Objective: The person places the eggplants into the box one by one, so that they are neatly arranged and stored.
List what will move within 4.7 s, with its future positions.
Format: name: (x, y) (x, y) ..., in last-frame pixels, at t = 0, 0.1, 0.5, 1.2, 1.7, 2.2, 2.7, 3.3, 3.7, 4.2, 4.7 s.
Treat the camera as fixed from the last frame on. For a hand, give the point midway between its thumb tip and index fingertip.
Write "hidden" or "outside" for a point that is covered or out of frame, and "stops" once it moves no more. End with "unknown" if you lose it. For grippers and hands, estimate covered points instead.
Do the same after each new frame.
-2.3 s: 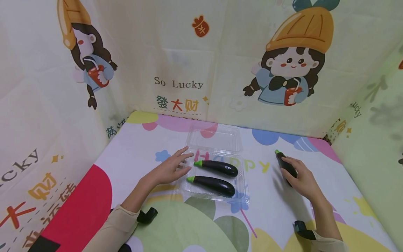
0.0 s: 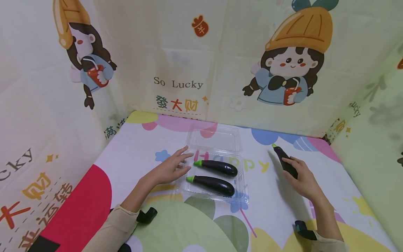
dark purple eggplant with green stem: (285, 162) (285, 162) (282, 160) (278, 158) (273, 158) (268, 158) (263, 158) (256, 158) (250, 159) (244, 161) (239, 162)
right hand: (285, 167) (285, 167) (281, 165) (276, 165) (271, 165) (268, 166) (263, 166) (256, 166) (251, 168) (246, 170) (241, 171)

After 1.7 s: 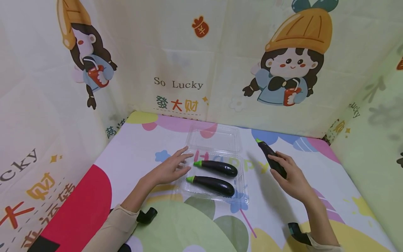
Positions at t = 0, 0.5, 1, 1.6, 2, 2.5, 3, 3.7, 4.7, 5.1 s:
dark purple eggplant with green stem: (273, 158) (268, 158) (263, 158) (256, 158) (250, 159) (244, 161) (239, 162) (230, 165) (221, 176) (215, 175)
right hand: (271, 165) (267, 166) (263, 166) (256, 166) (251, 168) (246, 171) (241, 172) (232, 176) (224, 183) (223, 183)

